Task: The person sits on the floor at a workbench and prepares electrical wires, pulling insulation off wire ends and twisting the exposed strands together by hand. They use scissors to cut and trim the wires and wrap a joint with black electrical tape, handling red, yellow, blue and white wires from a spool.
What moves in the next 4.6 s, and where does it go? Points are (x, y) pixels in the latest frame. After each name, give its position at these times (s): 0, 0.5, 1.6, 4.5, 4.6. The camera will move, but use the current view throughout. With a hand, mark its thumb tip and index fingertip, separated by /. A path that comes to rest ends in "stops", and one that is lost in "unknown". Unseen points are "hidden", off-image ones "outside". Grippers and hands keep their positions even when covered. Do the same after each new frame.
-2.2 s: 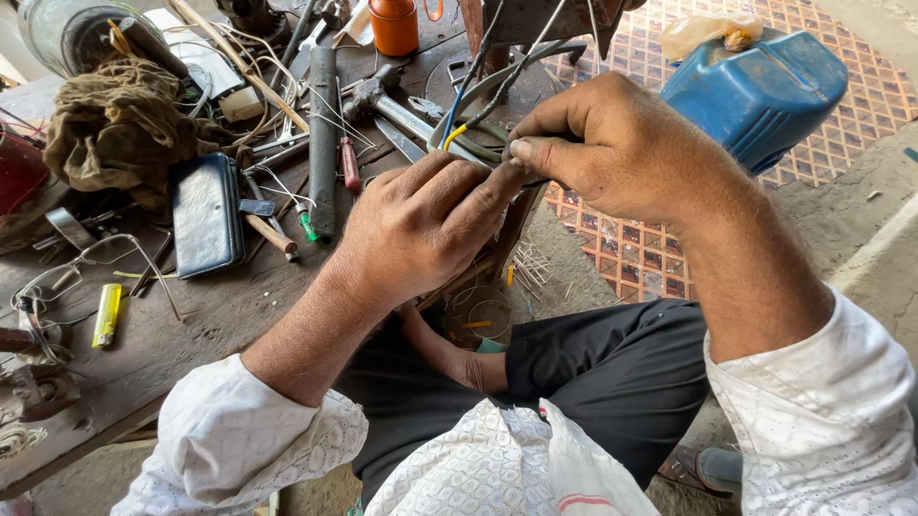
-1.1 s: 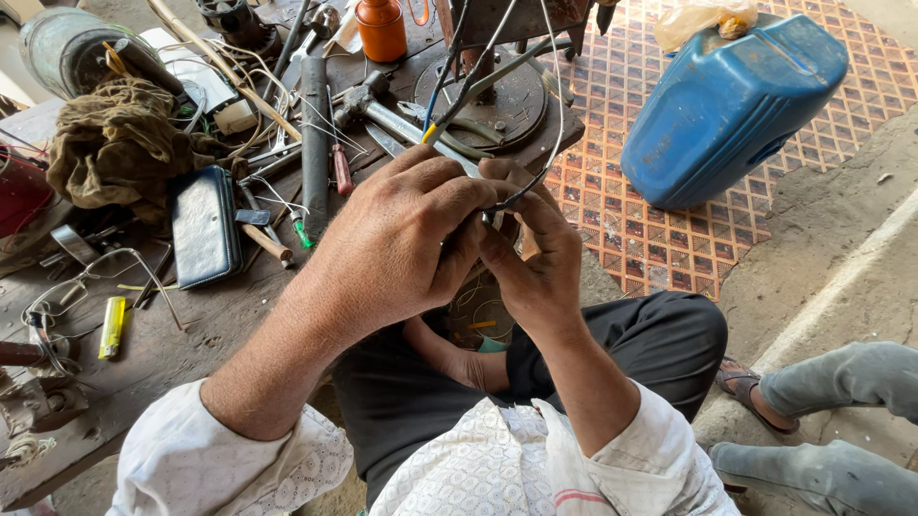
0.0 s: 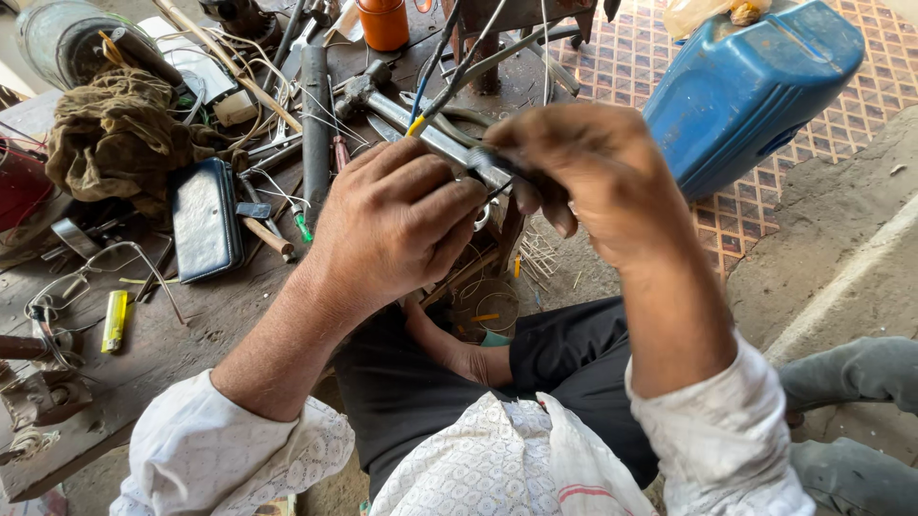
black electrical tape strip: (485, 158) (495, 209) (462, 172) hidden hidden
white wire spliced to a red lead: (502, 188) (504, 186) (456, 183) hidden hidden
right hand: (532, 132)/(510, 162) (531, 216)/(498, 187) (464, 163)/(458, 171) (443, 190)/(426, 171) (449, 193)/(431, 172)

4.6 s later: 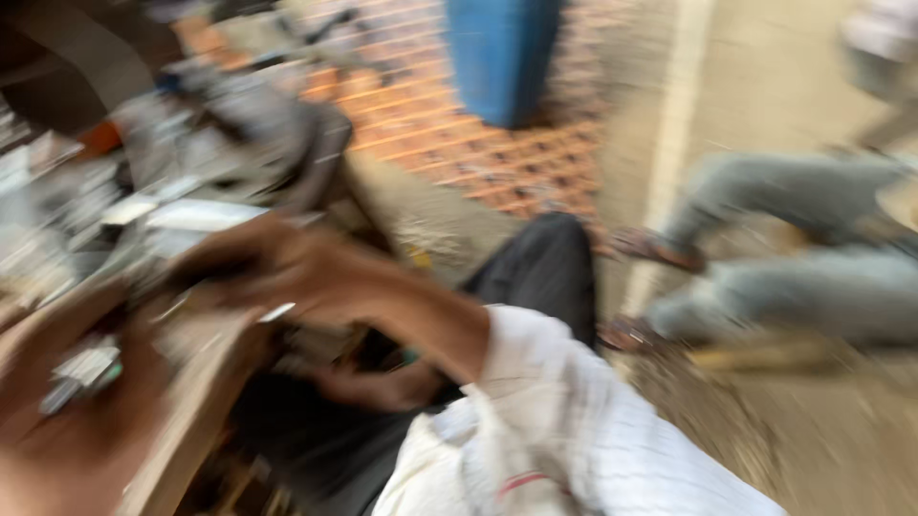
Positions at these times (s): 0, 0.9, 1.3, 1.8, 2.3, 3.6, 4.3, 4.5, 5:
black electrical tape strip: hidden (186, 307) (218, 295) (135, 278) (212, 220) (121, 276) (189, 307) (231, 284) (130, 291)
left hand: (153, 295)/(109, 254) (160, 344)/(114, 319) (145, 337)/(114, 332) (175, 332)/(136, 334) (163, 331)/(142, 319) (188, 333)/(137, 301) (171, 350)/(129, 321) (172, 349)/(131, 317) (193, 345)/(149, 337)
right hand: (204, 308)/(182, 289) (186, 325)/(146, 274) (253, 318)/(229, 309) (151, 269)/(165, 272) (218, 218)/(213, 217) (112, 272)/(137, 271) (215, 314)/(188, 293) (266, 298)/(247, 291) (131, 281)/(141, 276)

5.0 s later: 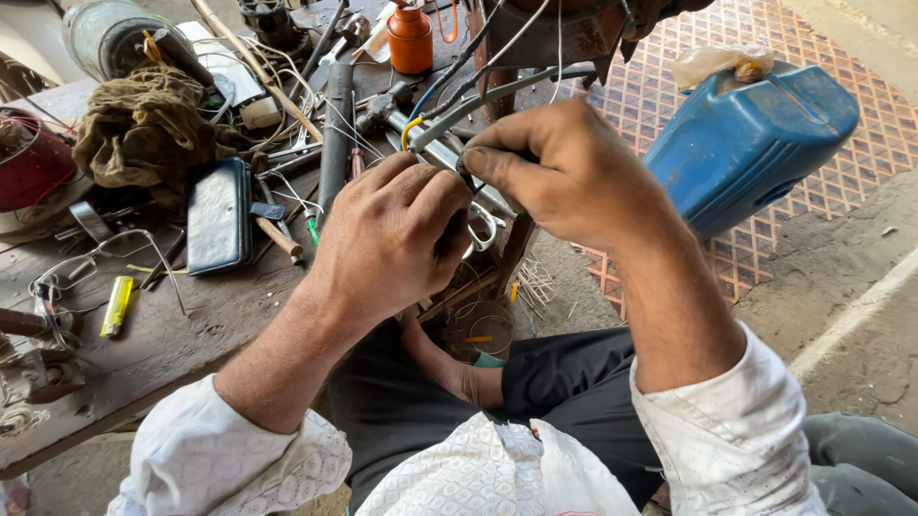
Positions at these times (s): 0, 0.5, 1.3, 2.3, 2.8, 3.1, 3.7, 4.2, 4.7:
black electrical tape strip: (465, 166) (518, 161) (484, 204) (474, 200) (469, 198) (462, 200) (505, 168) (482, 187) (464, 203)
left hand: (464, 224)/(459, 200) (464, 201)/(457, 182) (469, 210)/(463, 187) (460, 195)/(455, 186) (454, 206)/(459, 179) (452, 208)/(456, 182) (453, 214)/(451, 193) (459, 198)/(456, 177) (452, 200)/(460, 180)
right hand: (478, 161)/(472, 162) (540, 146)/(528, 140) (516, 206)/(490, 209) (535, 116)/(522, 127) (468, 217)/(452, 184) (476, 219)/(461, 200) (528, 180)/(505, 172) (536, 116)/(523, 124) (481, 213)/(461, 192)

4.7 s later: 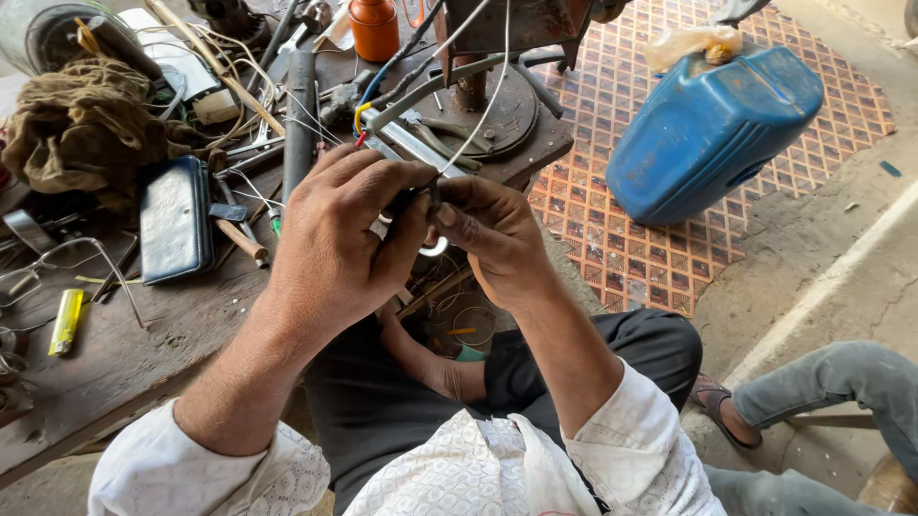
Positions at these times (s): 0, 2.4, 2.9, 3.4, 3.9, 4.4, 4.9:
black electrical tape strip: (433, 201) hidden (441, 191) (428, 187) (419, 183) (413, 181) (434, 179)
white wire spliced to a red lead: (442, 172) hidden (448, 169) (438, 170) (410, 170) (396, 168) (408, 171)
right hand: (451, 212)/(429, 189) (412, 211)/(404, 168) (450, 212)/(421, 186) (447, 198)/(433, 179) (443, 195)/(426, 193) (439, 189)/(417, 191) (472, 183)/(442, 184)

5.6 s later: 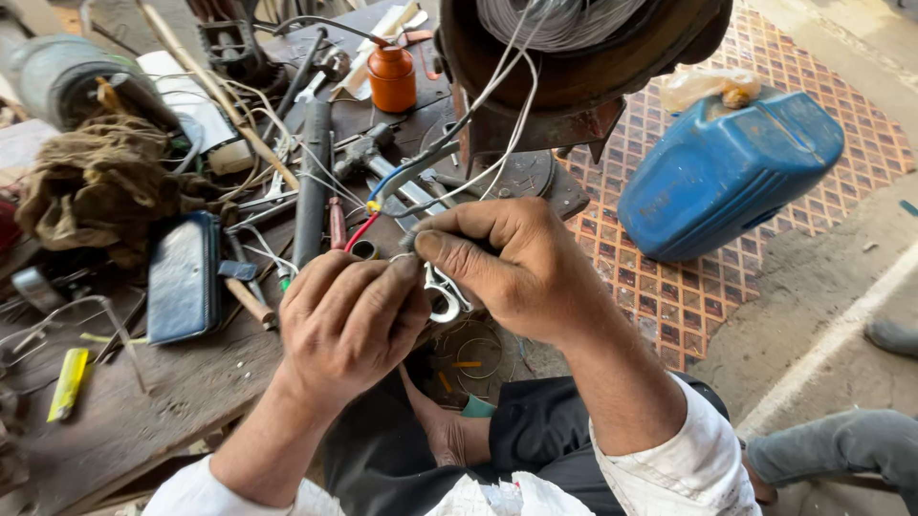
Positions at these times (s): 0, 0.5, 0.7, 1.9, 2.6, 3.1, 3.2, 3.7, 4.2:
black electrical tape strip: (410, 242) (453, 286) (443, 285) (482, 277) (481, 272) (481, 268) (484, 266) (467, 269) (452, 272)
white wire spliced to a red lead: (416, 255) (453, 270) (450, 267) (448, 266) (450, 264) (439, 263) (442, 262) (452, 252) (456, 258)
left hand: (420, 280)/(413, 255) (433, 308)/(434, 273) (436, 311)/(434, 273) (424, 306)/(423, 280) (434, 294)/(429, 265) (425, 295)/(417, 274) (428, 300)/(419, 283) (437, 284)/(432, 257) (435, 299)/(433, 260)
right hand: (436, 249)/(420, 243) (473, 301)/(458, 234) (448, 303)/(436, 244) (525, 289)/(504, 271) (478, 283)/(458, 236) (514, 279)/(496, 264) (519, 270)/(501, 257) (486, 228)/(478, 226) (465, 286)/(443, 267)

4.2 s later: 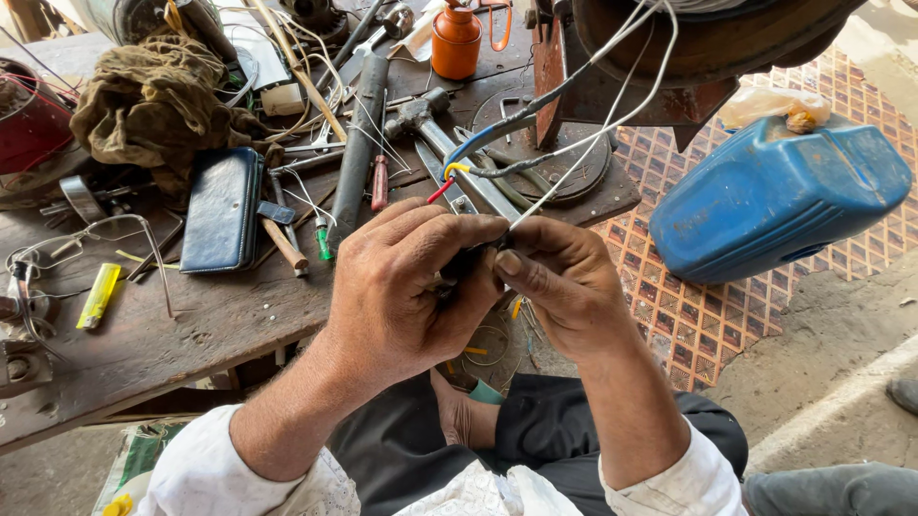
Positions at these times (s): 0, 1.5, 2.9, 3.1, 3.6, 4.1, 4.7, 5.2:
white wire spliced to a red lead: (514, 228) (487, 222) (424, 235) hidden hidden hidden (546, 253) (553, 259)
left hand: (489, 265)/(497, 222) (476, 245)/(474, 224) (386, 213)/(368, 208) (410, 212)/(393, 204) (470, 203)/(455, 190) (543, 260)/(542, 254) (530, 242)/(522, 225) (512, 251)/(523, 177)
right hand: (514, 260)/(494, 237) (532, 233)/(499, 202) (504, 269)/(484, 241) (522, 275)/(503, 245) (512, 260)/(494, 232) (548, 262)/(524, 213) (584, 245)/(570, 225) (602, 253)/(585, 226)

